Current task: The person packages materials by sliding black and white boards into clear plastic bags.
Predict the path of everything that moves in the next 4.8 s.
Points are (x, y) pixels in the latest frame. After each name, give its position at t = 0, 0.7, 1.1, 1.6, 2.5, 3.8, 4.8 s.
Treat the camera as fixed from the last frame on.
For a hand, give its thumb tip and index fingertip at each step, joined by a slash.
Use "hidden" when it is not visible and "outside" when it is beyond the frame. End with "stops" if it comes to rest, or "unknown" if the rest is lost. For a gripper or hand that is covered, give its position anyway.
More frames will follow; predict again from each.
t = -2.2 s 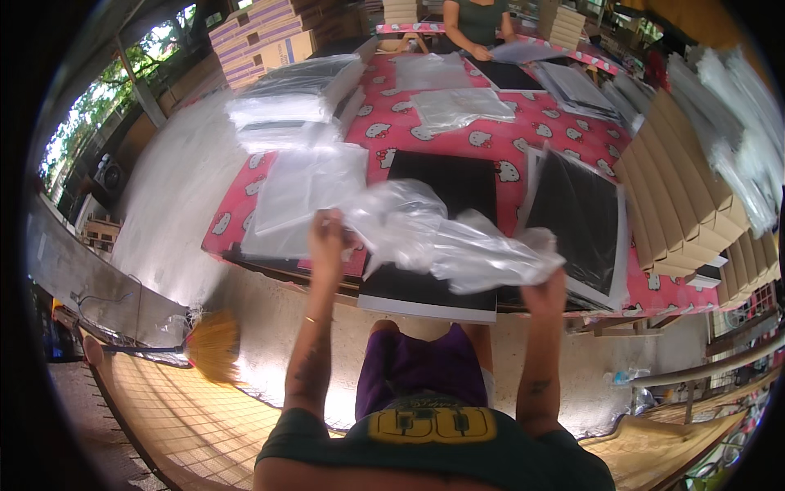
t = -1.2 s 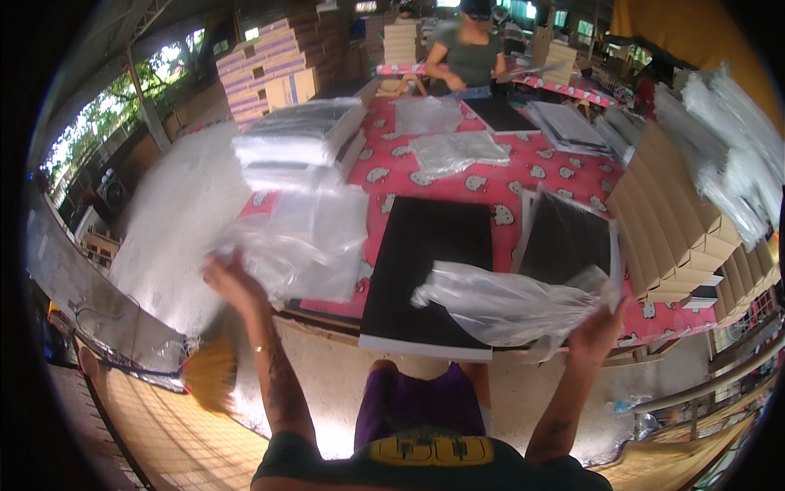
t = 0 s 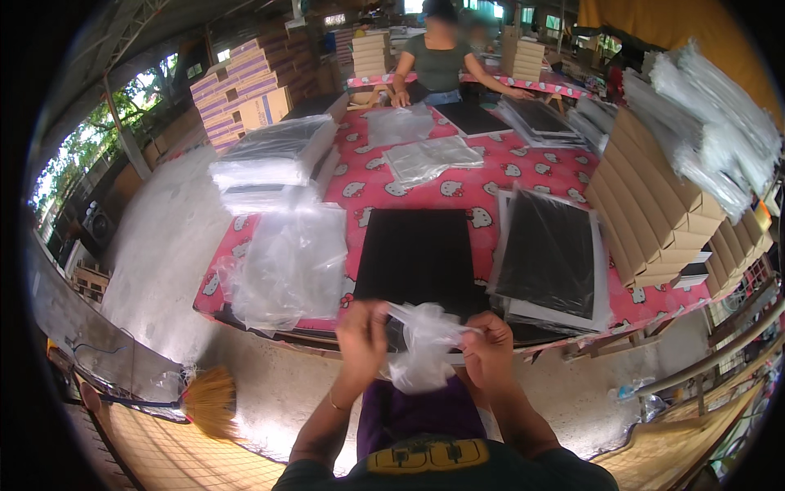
clear plastic bag: (424, 344) (433, 340) (418, 342) (456, 349) (411, 368) (406, 186) (464, 143)
black and white board: (417, 268) (417, 268) (417, 268) (417, 268) (417, 268) (407, 196) (465, 145)
left hand: (379, 304)/(375, 306) (390, 326)/(402, 304) (356, 352)/(351, 339) (389, 355)/(391, 360) (349, 355)/(346, 335) (327, 240)/(331, 230) (411, 241)/(421, 250)
right hand: (471, 340)/(471, 325) (466, 326)/(462, 306) (500, 332)/(499, 317) (548, 307)/(539, 317) (480, 370)/(483, 342) (482, 226)/(473, 222) (535, 226)/(523, 211)

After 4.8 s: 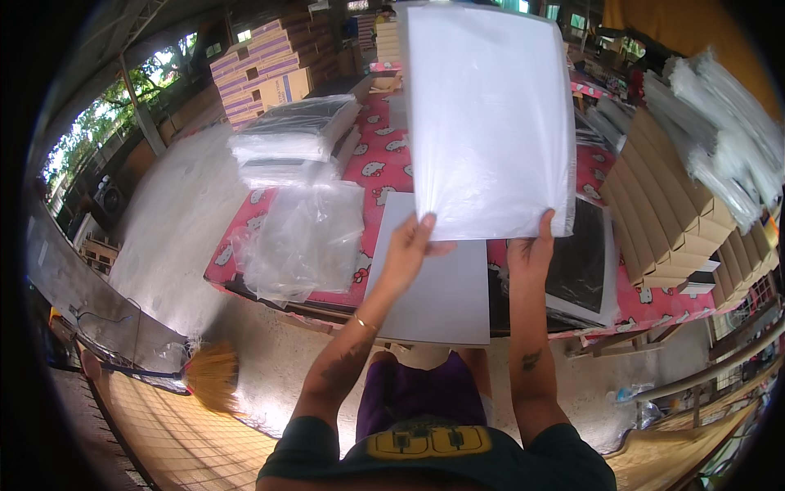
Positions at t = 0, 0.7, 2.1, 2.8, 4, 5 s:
clear plastic bag: (488, 125) (567, 240) stops
black and white board: (488, 128) (567, 240) stops
clear plastic bag: (298, 243) (298, 239) (441, 248) (438, 285) (453, 268) (432, 298)
left hand: (430, 217)/(439, 227) (303, 262)/(298, 252) (407, 221)/(395, 209) (417, 256)/(424, 264) (393, 283)/(375, 278) (363, 264)/(382, 256)
right hand: (552, 212)/(540, 197) (608, 291)/(608, 288) (476, 277)/(457, 257) (460, 290)/(447, 281) (526, 291)/(533, 285) (505, 321)/(491, 319)

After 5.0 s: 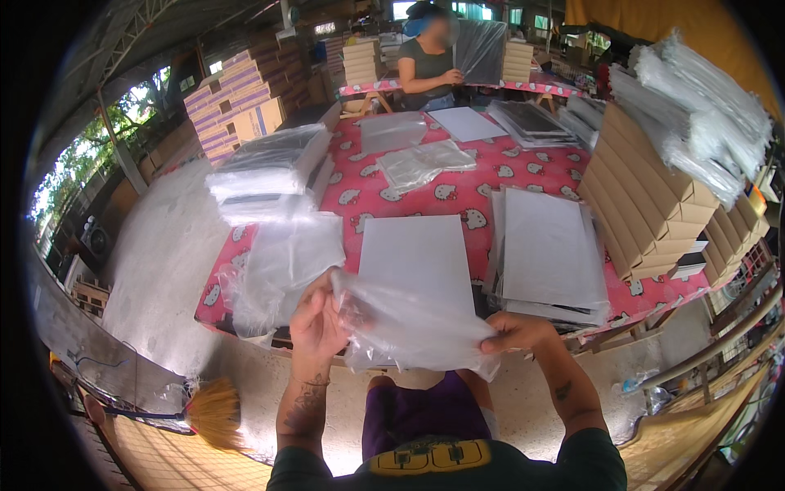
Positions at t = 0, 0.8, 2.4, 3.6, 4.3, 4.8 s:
clear plastic bag: (411, 327) (414, 334) (393, 185) (485, 149) (556, 242) (533, 256)
black and white board: (415, 270) (415, 270) (395, 193) (483, 146) (554, 242) (533, 256)
left hand: (339, 301)/(357, 291) (338, 331)/(360, 332) (305, 232)/(311, 223) (423, 271)/(431, 274) (403, 305)/(410, 311) (273, 309)/(260, 298)
right hand: (491, 337)/(478, 336) (498, 338)/(482, 341) (498, 213)/(493, 205) (543, 232)/(533, 220) (580, 286)/(580, 283) (610, 312)/(604, 307)

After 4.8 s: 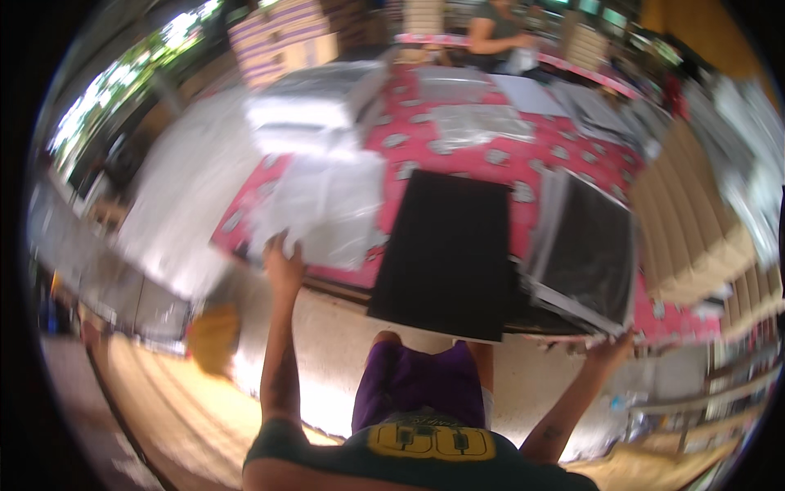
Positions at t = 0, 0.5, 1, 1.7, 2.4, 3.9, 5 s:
clear plastic bag: (300, 218) (324, 219) (453, 262) (446, 264) (472, 286) (499, 336) (432, 345)
left hand: (295, 245)/(283, 232) (343, 219)/(344, 224) (434, 245)/(428, 233) (408, 207)/(409, 215) (453, 292)/(449, 271) (418, 348)/(421, 342) (363, 334)/(364, 321)
right hand: (631, 326)/(626, 319) (493, 286)/(484, 270) (486, 248)/(479, 250) (481, 276)/(494, 251) (480, 263)/(470, 256) (578, 271)/(548, 262) (501, 357)/(505, 334)

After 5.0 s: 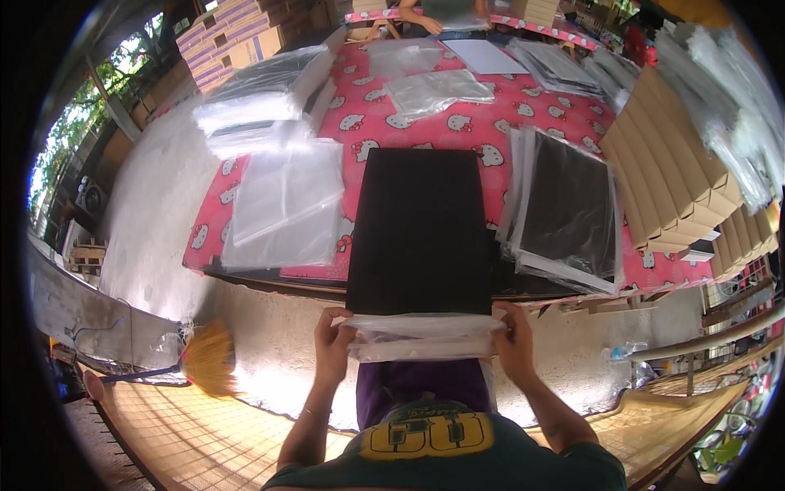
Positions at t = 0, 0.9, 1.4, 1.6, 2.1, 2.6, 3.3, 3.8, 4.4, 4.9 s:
clear plastic bag: (420, 336) (415, 298) (399, 115) (402, 116) (407, 155) (408, 173) (439, 195) (583, 178) (574, 209) (568, 206)
black and white board: (420, 230) (415, 290) (403, 129) (403, 124) (408, 157) (408, 173) (438, 194) (582, 178) (574, 209) (568, 206)
left hand: (350, 329)/(348, 315) (215, 283)/(240, 255) (301, 176)/(310, 166) (321, 203)/(324, 200) (341, 229)/(345, 227) (342, 239)/(345, 235) (355, 256)/(350, 254) (503, 221)/(503, 219) (518, 244)/(519, 231) (310, 236)/(308, 232)
right hand: (496, 330)/(496, 307) (630, 287)/(605, 236) (513, 157)/(501, 148) (495, 181)/(487, 180) (468, 209)/(468, 198) (462, 224)/(483, 193) (520, 243)/(531, 233) (636, 261)/(642, 257) (613, 284)/(618, 282) (610, 267)/(612, 261)

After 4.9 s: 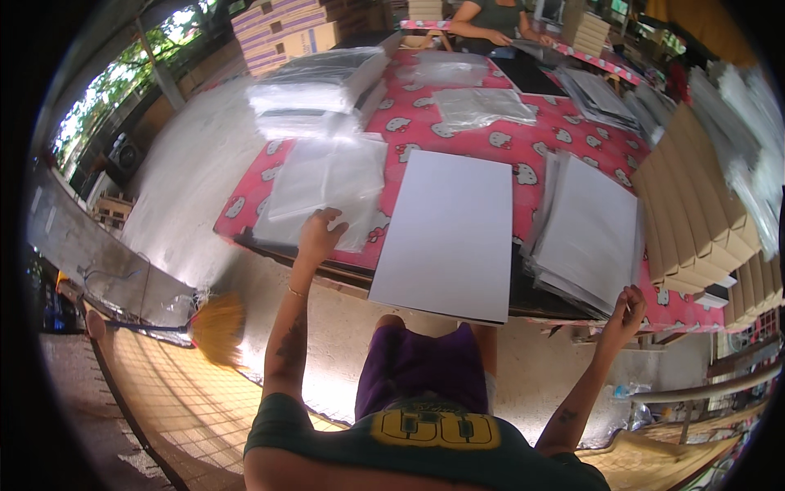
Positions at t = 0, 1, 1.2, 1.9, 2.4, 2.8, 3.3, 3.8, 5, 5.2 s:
clear plastic bag: (326, 184) (329, 210) (318, 202) (317, 198) (412, 247) (418, 268) (455, 288) (474, 228) (439, 324) (435, 327)
left hand: (346, 223)/(344, 218) (357, 200)/(336, 174) (353, 187)/(327, 174) (352, 201)/(355, 198) (400, 250)/(398, 249) (425, 266)/(421, 264) (397, 278)/(406, 274) (393, 236)/(385, 237) (371, 315)/(375, 302) (367, 314)/(369, 291)
right hand: (624, 295)/(626, 289) (625, 293)/(627, 286) (617, 291)/(619, 282) (474, 277)/(460, 273) (459, 256)/(457, 259) (455, 279)/(463, 273) (518, 290)/(508, 260) (544, 252)/(557, 248) (508, 344)/(504, 334) (504, 336)/(510, 313)

